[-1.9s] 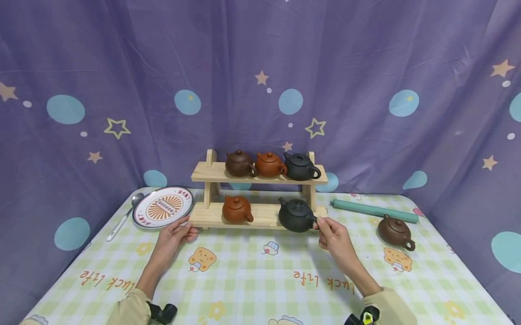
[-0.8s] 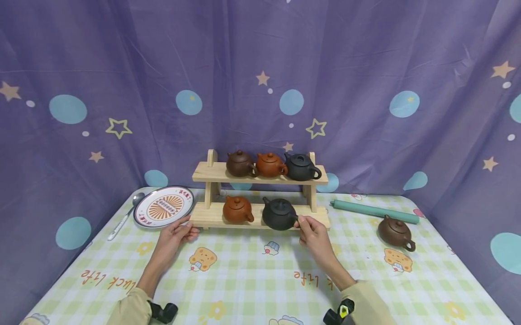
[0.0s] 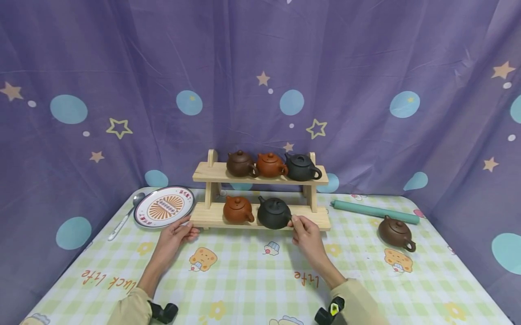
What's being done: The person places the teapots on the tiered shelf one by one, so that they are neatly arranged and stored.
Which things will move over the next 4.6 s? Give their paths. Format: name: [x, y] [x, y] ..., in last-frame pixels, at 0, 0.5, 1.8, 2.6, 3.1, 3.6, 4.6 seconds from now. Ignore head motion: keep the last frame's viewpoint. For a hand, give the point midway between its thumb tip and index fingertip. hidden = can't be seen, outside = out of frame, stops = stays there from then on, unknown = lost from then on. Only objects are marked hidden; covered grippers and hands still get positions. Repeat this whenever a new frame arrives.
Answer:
right hand: [284, 221] [281, 219] [275, 218] [276, 217] [282, 217] [294, 218] [331, 223]

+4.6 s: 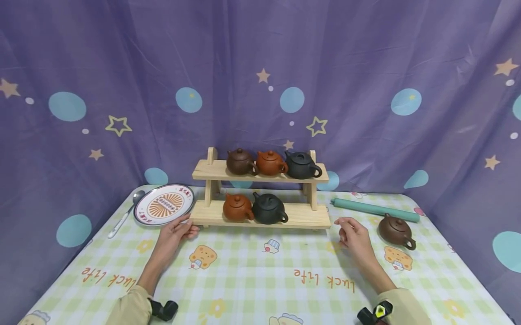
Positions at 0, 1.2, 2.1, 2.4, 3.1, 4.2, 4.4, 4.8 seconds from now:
right hand: [331, 221] [370, 229] [397, 234] [403, 236] [412, 240] [401, 241] stops

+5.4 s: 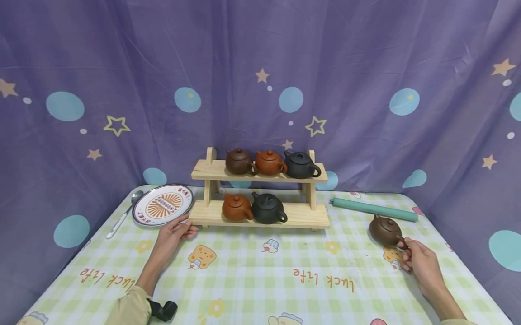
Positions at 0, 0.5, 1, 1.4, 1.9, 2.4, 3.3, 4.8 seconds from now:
dark brown clay teapot: [385, 231] [379, 229] [371, 226] [363, 224] [354, 222] [344, 219] [327, 217] [306, 211]
right hand: [396, 242] [389, 239] [382, 236] [374, 233] [365, 231] [356, 228] [338, 225] [316, 218]

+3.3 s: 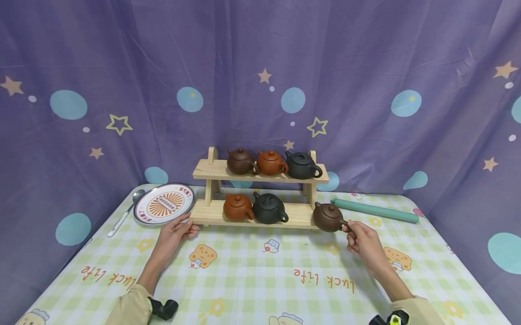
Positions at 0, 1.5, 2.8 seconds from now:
dark brown clay teapot: [328, 218] [307, 211] [300, 208]
right hand: [339, 225] [317, 219] [310, 214]

